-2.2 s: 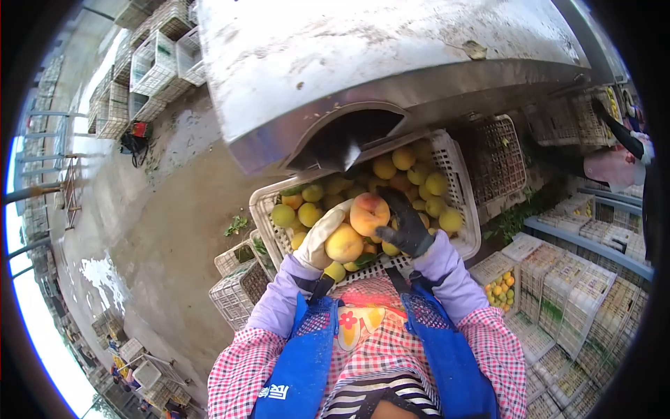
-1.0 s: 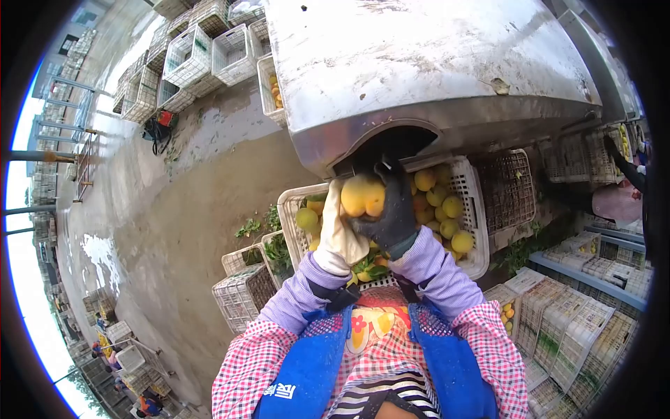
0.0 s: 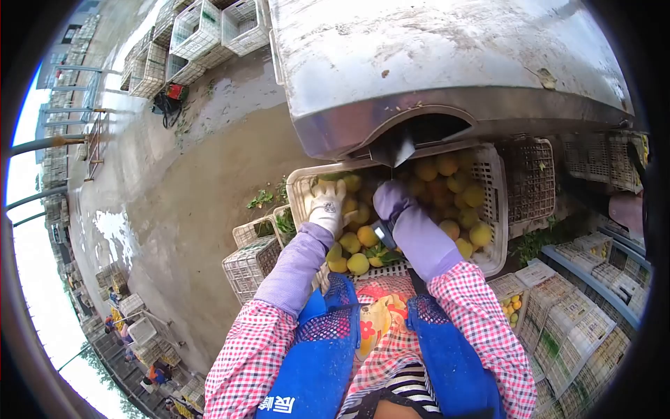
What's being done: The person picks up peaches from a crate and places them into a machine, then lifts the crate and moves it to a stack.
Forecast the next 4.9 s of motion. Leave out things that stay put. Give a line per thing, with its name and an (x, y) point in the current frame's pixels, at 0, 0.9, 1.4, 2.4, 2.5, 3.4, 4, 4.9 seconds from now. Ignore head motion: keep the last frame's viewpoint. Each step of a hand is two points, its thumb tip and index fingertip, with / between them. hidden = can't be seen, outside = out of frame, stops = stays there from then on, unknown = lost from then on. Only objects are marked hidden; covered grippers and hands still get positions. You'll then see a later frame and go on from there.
yellow-green peach: hidden hidden hidden (380, 196) (388, 150) hidden hidden hidden
yellow-green peach: hidden hidden hidden hidden hidden (378, 194) (384, 220) hidden
yellow peach with red blush: hidden hidden hidden hidden hidden hidden (366, 247) (347, 252)
left hand: (355, 211)/(339, 180) (380, 216)/(350, 173) (373, 206)/(331, 173) (362, 204)/(349, 169) (318, 191)/(320, 173) (351, 190)/(329, 177) (369, 218)/(361, 194) (350, 225)/(343, 185)
right hand: (375, 194)/(380, 179) (390, 184)/(413, 149) (355, 201)/(379, 158) (362, 218)/(392, 167) (378, 167)/(405, 133) (374, 213)/(375, 180) (379, 244)/(386, 194) (372, 137)/(399, 105)

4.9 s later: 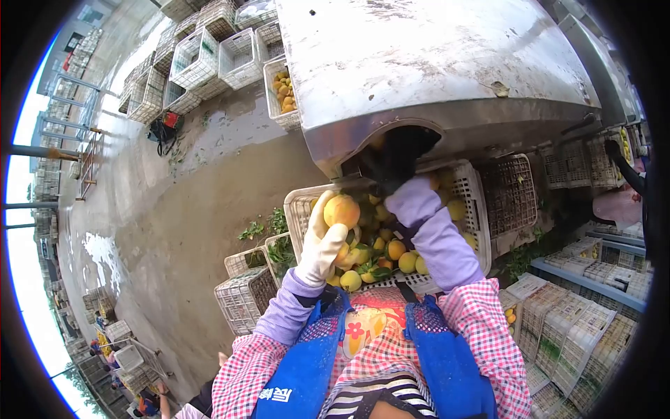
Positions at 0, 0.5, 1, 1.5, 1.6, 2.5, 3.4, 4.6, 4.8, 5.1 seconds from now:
yellow-orange peach: (341, 212) (374, 184) hidden hidden hidden hidden hidden hidden hidden hidden
yellow peach with red blush: (342, 252) (339, 232) (336, 233) (329, 230) (329, 224) hidden hidden hidden hidden hidden
yellow-orange peach: hidden hidden hidden hidden hidden hidden (356, 226) (367, 212) (382, 187) hidden
left hand: (345, 225)/(337, 196) (350, 219)/(330, 195) (333, 218)/(317, 197) (311, 207)/(299, 182) (301, 202)/(297, 179) (324, 213)/(319, 205) (361, 225)/(359, 213) (375, 232)/(351, 177) (356, 221)/(343, 184) (325, 213)/(314, 201)
right hand: (361, 157)/(382, 128) (363, 195)/(384, 164) (371, 172)/(378, 136) (326, 250)/(328, 198) (325, 246)/(328, 196) (358, 147)/(375, 127) (389, 240)/(390, 204) (359, 244)/(371, 181) (361, 209)/(387, 163) (361, 163)/(373, 139)

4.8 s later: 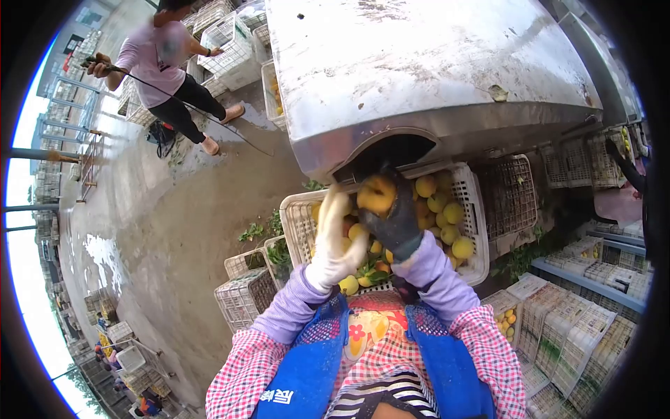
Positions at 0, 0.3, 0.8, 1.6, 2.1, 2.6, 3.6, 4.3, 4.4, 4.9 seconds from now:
yellow peach: hidden hidden hidden (371, 230) (372, 176) hidden hidden hidden hidden hidden
yellow-green peach: hidden hidden hidden (337, 213) (333, 217) (367, 192) hidden hidden hidden hidden
left hand: (351, 228)/(337, 192) (321, 219)/(310, 206) (359, 212)/(336, 196) (349, 219)/(350, 207) (349, 227)/(323, 195) (367, 220)/(335, 188) (320, 204)/(331, 198) (364, 220)/(352, 218) (365, 220)/(353, 217) (362, 215)/(359, 210)
right hand: (355, 218)/(381, 171) (356, 169)/(368, 144) (364, 232)/(364, 216) (363, 256)/(378, 200) (361, 187)/(385, 158) (352, 208)/(374, 173) (351, 157)/(378, 136) (377, 238)/(378, 221) (378, 238)/(379, 219) (391, 228)/(406, 192)

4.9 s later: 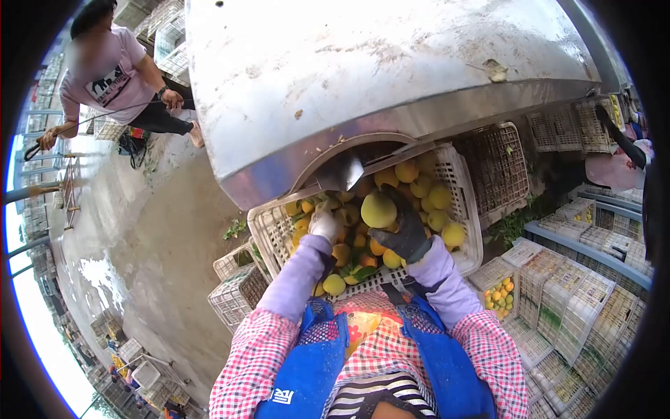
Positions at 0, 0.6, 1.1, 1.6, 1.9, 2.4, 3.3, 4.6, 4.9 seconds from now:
yellow-green peach: (379, 209) (337, 168) hidden hidden hidden hidden hidden hidden hidden
orange peach: hidden hidden hidden (358, 236) (354, 248) (333, 180) hidden hidden hidden
yellow-green peach: hidden hidden hidden (326, 246) (320, 233) (306, 228) hidden hidden hidden
yellow peach: hidden hidden hidden hidden (325, 269) (318, 268) (316, 238) hidden hidden
left hand: (339, 211)/(336, 205) (272, 225)/(272, 205) (332, 268)/(318, 248) (339, 262)/(322, 246) (311, 240)/(337, 229) (318, 242)/(302, 205) (297, 222)/(297, 201) (352, 273)/(339, 243) (347, 271)/(344, 243)
right hand: (370, 233)/(383, 190) (326, 177)/(348, 141) (342, 264)/(333, 242) (359, 248)/(349, 216) (345, 269)/(363, 216) (321, 192)/(351, 149) (310, 168)/(325, 132) (359, 264)/(355, 260) (350, 265)/(343, 262)

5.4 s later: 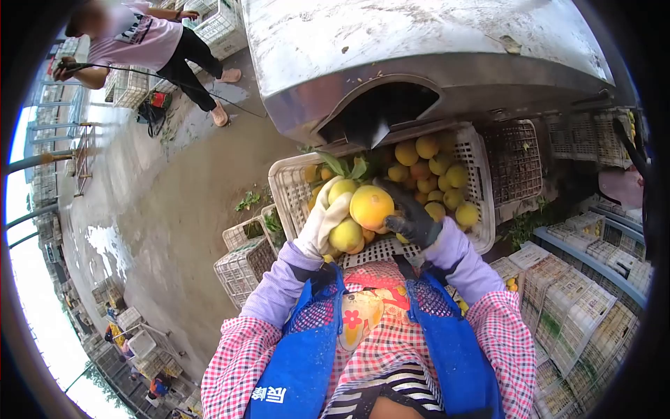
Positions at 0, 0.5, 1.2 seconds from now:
large orange blushed peach: (372, 206) (381, 176) (375, 136)
greenish peach with leaves: (342, 193) (338, 166) (331, 179)
yellow-green peach: (345, 235) (351, 216) (335, 226)
left hand: (352, 198)/(349, 180) (367, 211)/(359, 167) (329, 178)/(343, 168)
right hand: (382, 225)/(376, 185) (369, 216)/(401, 143) (360, 153)/(395, 112)

